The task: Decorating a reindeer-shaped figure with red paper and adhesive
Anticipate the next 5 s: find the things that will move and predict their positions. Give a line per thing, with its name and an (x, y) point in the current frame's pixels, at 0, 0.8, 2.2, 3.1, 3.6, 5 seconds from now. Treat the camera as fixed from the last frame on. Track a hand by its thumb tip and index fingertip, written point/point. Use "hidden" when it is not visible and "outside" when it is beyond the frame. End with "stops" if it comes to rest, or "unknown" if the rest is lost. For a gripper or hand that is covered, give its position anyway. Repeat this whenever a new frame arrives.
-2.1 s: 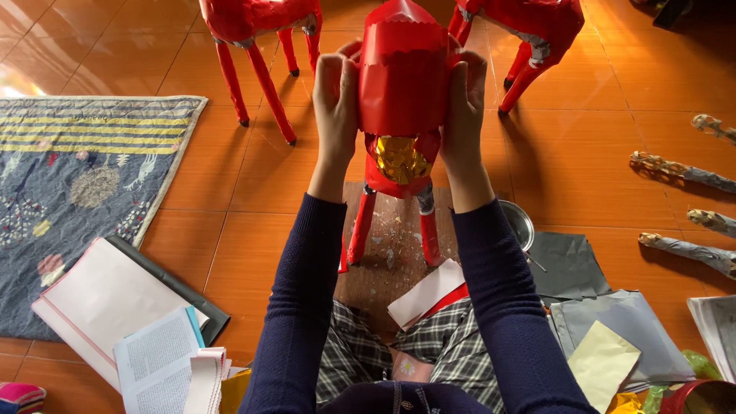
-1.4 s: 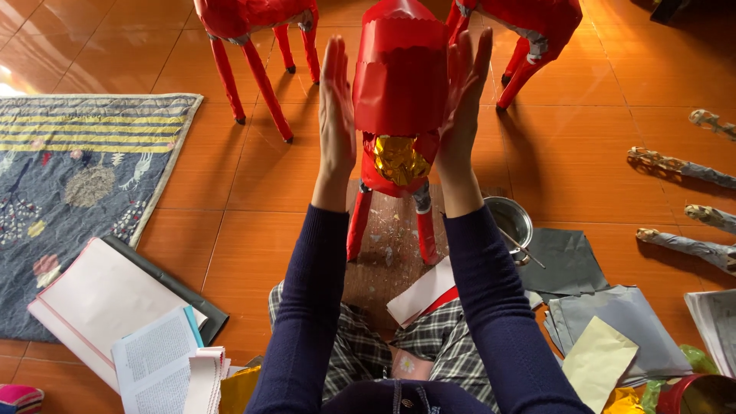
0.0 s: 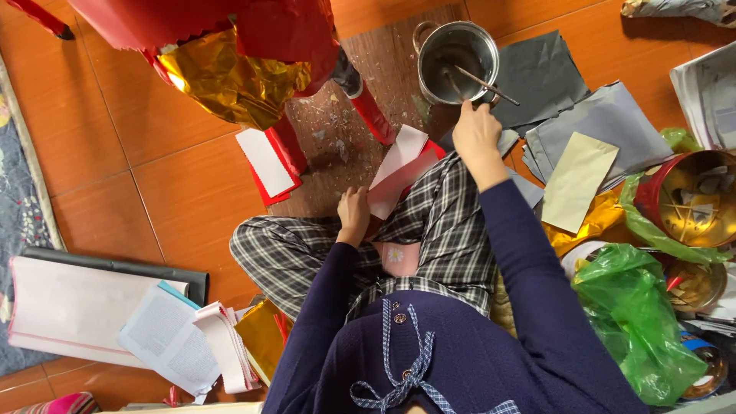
red paper reindeer figure with gold foil nose: (236, 52) (236, 52) (236, 52) (236, 52) (236, 52) outside
long red paper strip with scalloped edge: (394, 164) (348, 160) (349, 164) (309, 167) (193, 29) (219, 30)
wooden glue stick applicator: (453, 86) (420, 115) (444, 114) stops
left hand: (370, 198)/(366, 194) (350, 188)/(348, 182) (348, 192)/(350, 191) (252, 214)/(255, 148) (27, 122)/(62, 87) (67, 31)/(58, 5)
right hand: (463, 117)/(465, 108) (436, 149)/(423, 146) (440, 205)/(428, 195) (366, 182)/(358, 176) outside outside

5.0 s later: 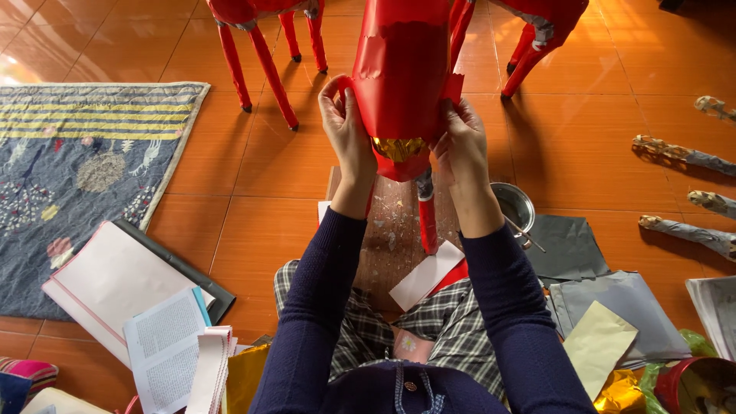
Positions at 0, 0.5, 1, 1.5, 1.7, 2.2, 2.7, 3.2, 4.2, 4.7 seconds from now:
long red paper strip with scalloped edge: (400, 110) (399, 110) (399, 111) (405, 112) (405, 113) (412, 113) (414, 113) (417, 114) (409, 110) (406, 114)
left hand: (347, 88)/(347, 80) (369, 86)/(358, 76) (377, 92)/(369, 83) (337, 103)/(345, 77) (353, 103)/(352, 79) (384, 113)/(340, 78) (440, 124)/(374, 76) (438, 128)/(383, 80) (358, 112)/(354, 84) (359, 115)/(381, 100)
right hand: (445, 102)/(440, 93) (437, 99)/(432, 96) (426, 98)/(420, 87) (453, 108)/(460, 77) (454, 110)/(452, 76) (471, 108)/(460, 86) (466, 93)/(448, 69) (461, 74)/(458, 55) (455, 110)/(466, 75) (455, 125)/(454, 88)

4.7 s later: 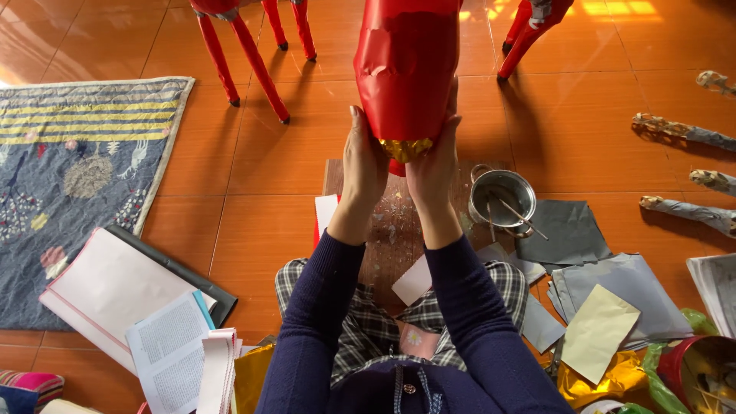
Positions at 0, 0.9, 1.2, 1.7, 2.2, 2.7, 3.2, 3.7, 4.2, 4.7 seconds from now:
red paper reindeer figure with gold foil nose: (406, 83) (399, 122) (404, 135) (404, 139) (411, 150) (407, 165) (399, 171) (399, 177) (398, 176) (394, 137)
long red paper strip with scalloped edge: (405, 110) (398, 120) (414, 130) stops
left hand: (352, 110)/(375, 91) (349, 121)/(371, 101) (360, 179)/(354, 157) (378, 186)/(368, 154) (377, 188)/(368, 154) (378, 187)/(362, 160) (374, 196)/(368, 165) (374, 197)/(369, 171) (376, 199)/(361, 173) (297, 280)/(289, 272)
right hand: (457, 117)/(454, 76) (456, 133)/(436, 103) (447, 173)/(448, 151) (419, 134)/(436, 82) (436, 174)/(451, 138) (427, 191)/(456, 173) (421, 189)/(429, 179) (419, 188)/(427, 179) (412, 217)/(439, 187) (430, 257)/(437, 246)

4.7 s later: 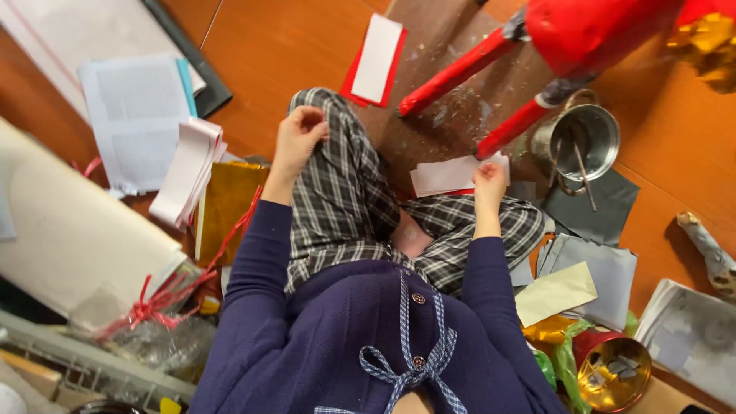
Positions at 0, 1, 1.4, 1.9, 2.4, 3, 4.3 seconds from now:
short red paper strip with white back: (377, 59) (386, 69) (357, 45) (433, 141) (422, 150) (422, 149) (551, 131)
wooden glue stick applicator: (557, 161) (584, 167) (543, 158) (554, 163) (433, 153) (437, 137) (572, 168)
left hand: (331, 126)/(326, 111) (374, 88)/(367, 83) (367, 90)/(358, 60) (420, 154)/(419, 156) (420, 169)/(412, 161) (416, 160)/(412, 156) (499, 126)/(519, 152)
right hand: (471, 169)/(485, 163) (588, 185)/(591, 187) (533, 184)/(542, 189) (540, 198)/(532, 188) (446, 184)/(441, 169) (440, 175)/(441, 161) (565, 128)/(570, 125)

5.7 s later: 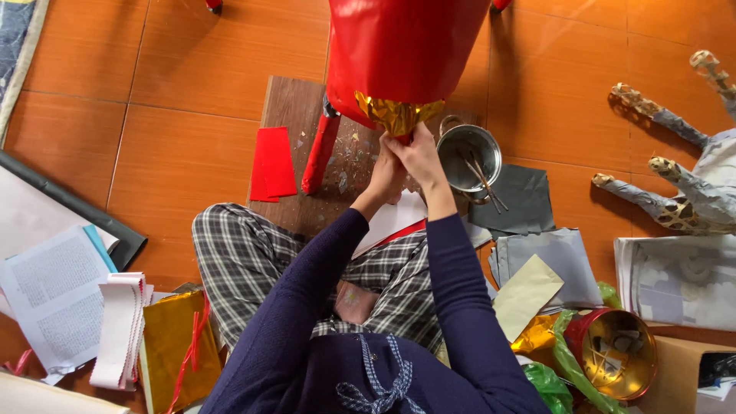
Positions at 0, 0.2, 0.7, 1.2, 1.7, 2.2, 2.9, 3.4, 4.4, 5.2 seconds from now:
red paper reindeer figure with gold foil nose: (393, 69) (393, 71) (381, 72) (380, 75) (368, 72) (377, 77) (409, 91) (423, 73) (369, 154) (374, 160)
short red paper strip with white back: (403, 140) (399, 140) (402, 139) (408, 142) (408, 140) (406, 142) (412, 155) hidden hidden hidden
bundle of red plastic string: (193, 348) (193, 348) (193, 348) (193, 348) (193, 348) (193, 348) (193, 348) (193, 348) (191, 370) (178, 368)
left hand: (412, 156)/(399, 133) (410, 159)/(400, 132) (388, 139)/(389, 136) (402, 150)/(398, 139) (401, 156)/(404, 143) (405, 153)/(402, 133) (341, 164)/(311, 129) (334, 167)/(326, 133) outside/(178, 410) (169, 394)/(165, 397)
right hand: (380, 139)/(392, 114) (379, 141)/(386, 123) (383, 140)/(394, 115) (398, 149)/(409, 130) (402, 146)/(414, 120) (392, 138)/(408, 106) (418, 148)/(429, 127) (429, 132)/(415, 134) (430, 159)/(412, 142) (206, 381)/(164, 385)

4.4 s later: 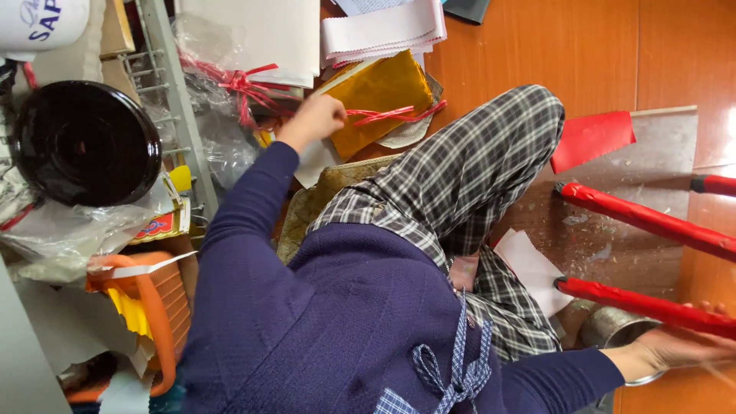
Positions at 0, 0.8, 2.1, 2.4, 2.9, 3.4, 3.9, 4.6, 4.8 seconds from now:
red paper reindeer figure with gold foil nose: (679, 259) (665, 272) stops
bundle of red plastic string: (374, 115) (409, 118) (475, 237) (501, 272) (527, 303) (522, 306) (500, 302) (497, 286) (491, 276)
gold-handled scissors: hidden hidden (405, 396) (406, 398) (408, 402) outside (588, 413) (590, 406) (563, 379)
left hand: (334, 118)/(341, 118) (393, 121)/(391, 119) (500, 222)/(497, 224) (531, 270)/(529, 269) (576, 313)/(578, 310) (573, 326)/(583, 317) (550, 335)/(557, 326) (548, 313)/(535, 309) (541, 301)/(530, 299)
right hand: outside/(735, 320) (448, 172)/(457, 139) outside (414, 371)/(423, 383) (375, 373)/(397, 381) (471, 397)/(482, 377) (516, 352)/(513, 312) (531, 353)/(519, 299) (520, 333)/(507, 293)

